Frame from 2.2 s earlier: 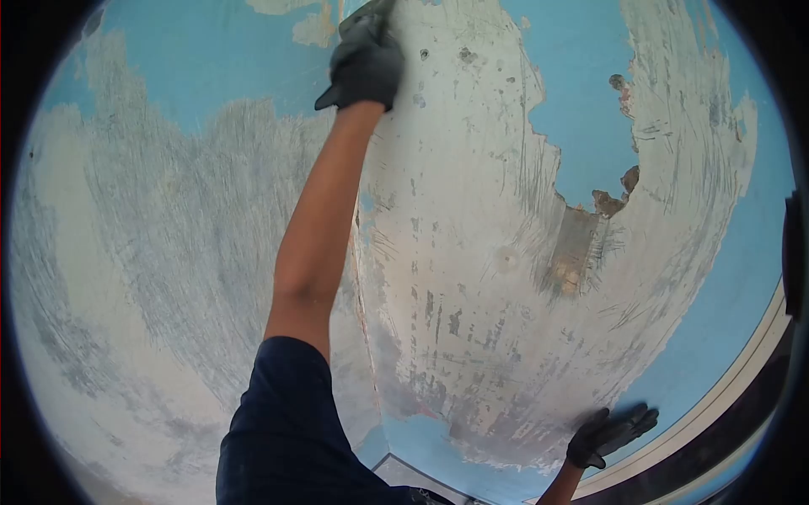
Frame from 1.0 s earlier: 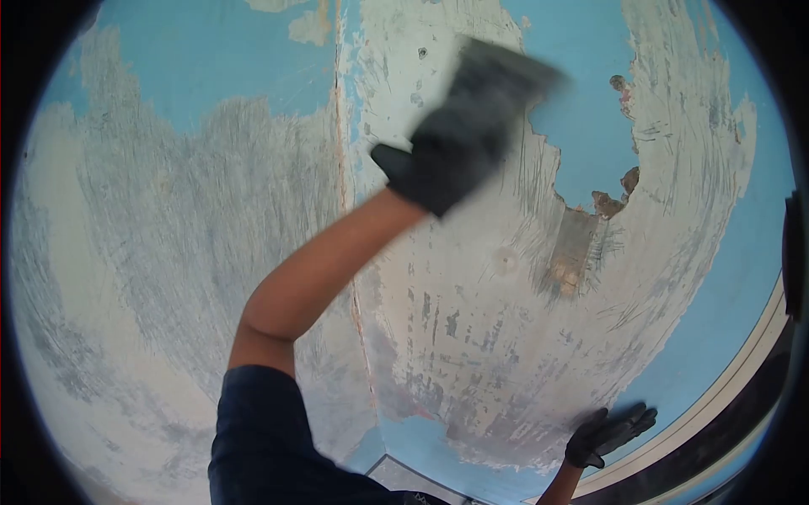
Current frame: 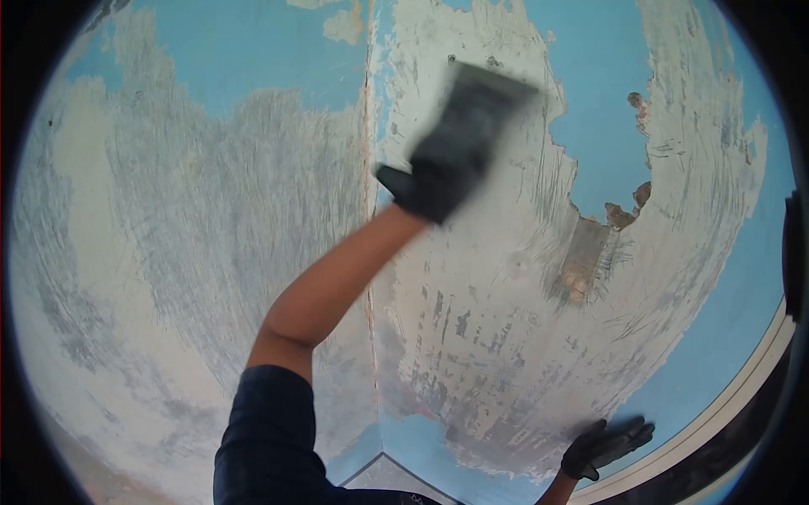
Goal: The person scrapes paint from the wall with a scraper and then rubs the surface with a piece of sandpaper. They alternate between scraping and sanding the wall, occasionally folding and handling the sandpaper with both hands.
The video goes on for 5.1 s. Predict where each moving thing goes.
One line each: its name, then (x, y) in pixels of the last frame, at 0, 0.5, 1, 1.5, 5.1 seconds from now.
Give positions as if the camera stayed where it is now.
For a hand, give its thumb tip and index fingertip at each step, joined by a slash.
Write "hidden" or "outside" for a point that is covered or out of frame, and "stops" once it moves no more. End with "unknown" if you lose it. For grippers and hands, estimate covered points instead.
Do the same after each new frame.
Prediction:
folded dark sandpaper sheet: (488, 102) (532, 165) (487, 148) (395, 89) (499, 138)
left hand: (470, 138)/(495, 120) (447, 121)/(448, 87) (479, 176)/(485, 146) (442, 143)/(436, 126) (303, 474)/(300, 470)
right hand: (609, 416)/(645, 416) (609, 415)/(645, 415) (608, 418)/(639, 416) (613, 417)/(643, 418) (525, 139)/(508, 128)

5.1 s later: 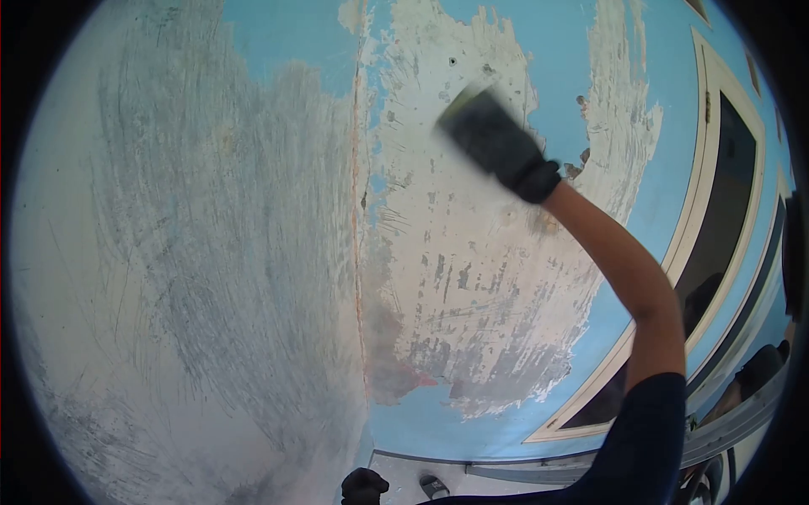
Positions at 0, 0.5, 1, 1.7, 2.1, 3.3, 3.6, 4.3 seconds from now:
folded dark sandpaper sheet: (475, 124) (572, 82) (492, 185) (601, 106) (548, 115) (557, 94) (550, 79) (476, 79)
left hand: (380, 486)/(378, 482) (381, 478)/(384, 473) (378, 481)/(380, 474) (393, 484)/(398, 475) (380, 484)/(383, 475) (377, 475)/(386, 471) (359, 484)/(365, 478) (363, 480)/(367, 491)
right hand: (498, 124)/(481, 115) (531, 117)/(515, 103) (522, 162)/(513, 141) (534, 135)/(522, 126) (540, 145)/(533, 125) (528, 128)/(521, 109) (504, 114)/(493, 99) (467, 114)/(455, 96)

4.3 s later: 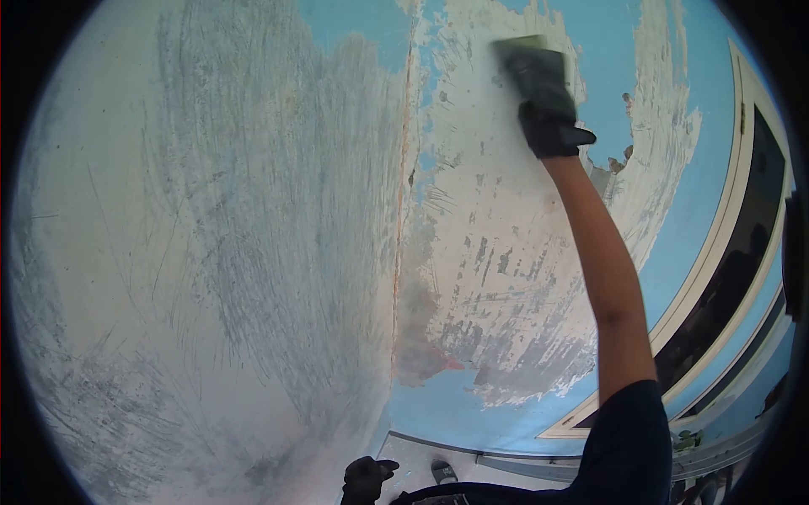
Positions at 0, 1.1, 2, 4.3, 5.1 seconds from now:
folded dark sandpaper sheet: (528, 67) (458, 125) (527, 172) (660, 158) (549, 273)
left hand: (382, 459)/(385, 471) (376, 465)/(379, 476) (409, 465)/(406, 470) (422, 472)/(423, 479) (422, 467)/(396, 438)
right hand: (519, 101)/(508, 82) (489, 87)/(475, 74) (542, 134)/(528, 115) (648, 194)/(642, 177) (556, 310)/(550, 292)

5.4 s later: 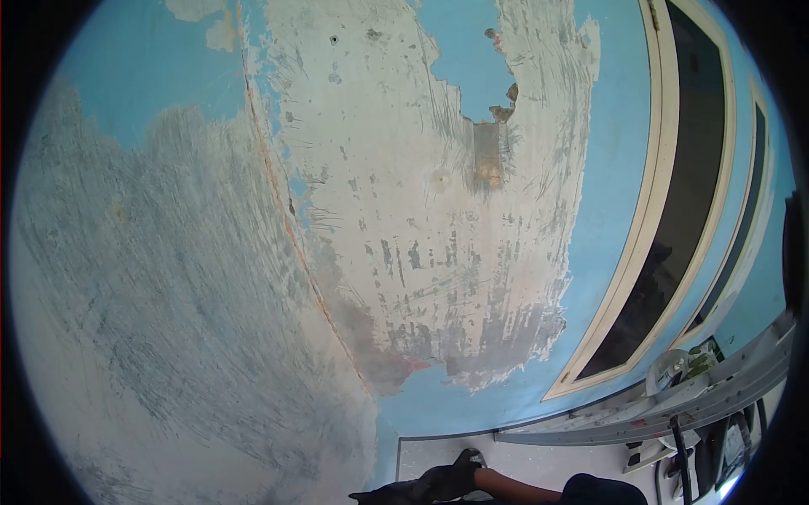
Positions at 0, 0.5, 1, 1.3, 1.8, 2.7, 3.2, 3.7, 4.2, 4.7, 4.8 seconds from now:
folded dark sandpaper sheet: (411, 492) (460, 433) (365, 95) (309, 41) (426, 49) outside (406, 15) outside outside outside (421, 17)
left hand: outside/(434, 481) (455, 434)/(465, 416) (385, 118)/(366, 80) (358, 74)/(349, 51) (405, 56)/(407, 31) (384, 20)/(383, 0) (389, 17)/outside (344, 4)/outside (373, 1)/outside (384, 9)/outside (398, 19)/outside
right hand: (428, 488)/(416, 489) (524, 381)/(507, 371) (582, 268)/(604, 249) (583, 272)/(605, 248) (574, 268)/(602, 248) (560, 268)/(602, 251) stops

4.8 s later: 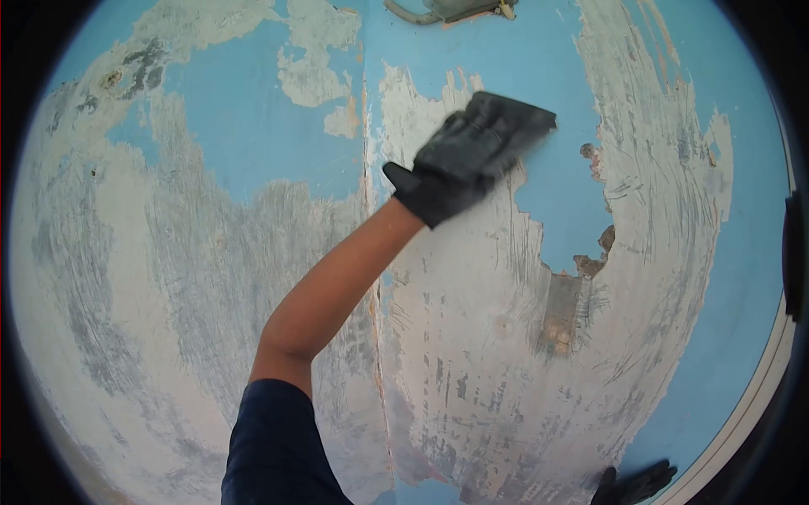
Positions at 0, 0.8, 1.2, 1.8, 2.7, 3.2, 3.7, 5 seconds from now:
folded dark sandpaper sheet: (506, 129) (406, 82) (459, 96) (435, 136) (494, 237) (669, 316) (648, 109) (641, 396)
left hand: (480, 131)/(488, 96) (439, 94)/(433, 86) (465, 125)/(464, 103) (458, 174)/(450, 149) (518, 295)/(521, 263) (652, 302)/(668, 280) (654, 138)/(652, 121) (625, 393)/(644, 371)

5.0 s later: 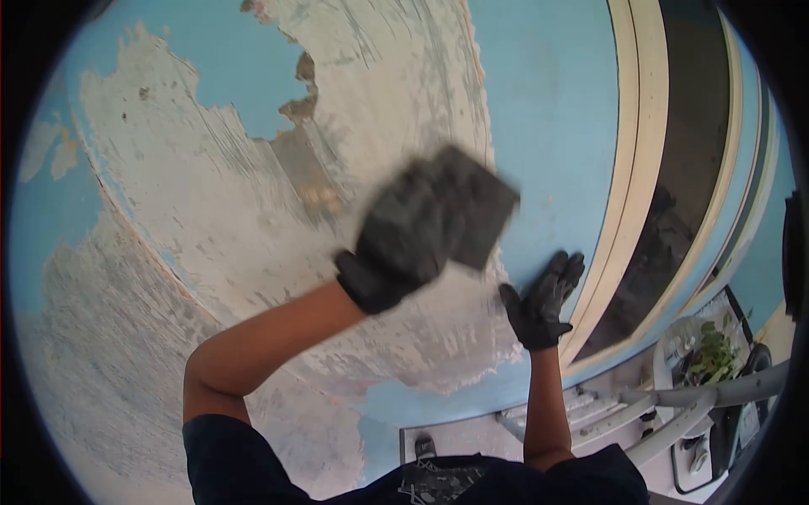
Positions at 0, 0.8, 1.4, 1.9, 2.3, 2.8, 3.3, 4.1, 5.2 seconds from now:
folded dark sandpaper sheet: (465, 206) (462, 385) (440, 383) (426, 282) (538, 206) (421, 168) (375, 277) (438, 219) (513, 352)
left hand: (442, 212)/(449, 177) (451, 417)/(459, 384) (428, 405)/(430, 376) (404, 412)/(421, 411) (367, 429)/(384, 430) (362, 435)/(375, 435) (355, 439)/(367, 438) (365, 440)/(376, 441) (373, 443)/(384, 444)
right hand: (504, 288)/(567, 255) (547, 326)/(556, 310) (462, 389)/(451, 372) (459, 282)/(446, 262) (455, 262)/(453, 237) (402, 231)/(397, 208) (419, 237)/(403, 212) (404, 266)/(402, 238) (492, 357)/(502, 345)

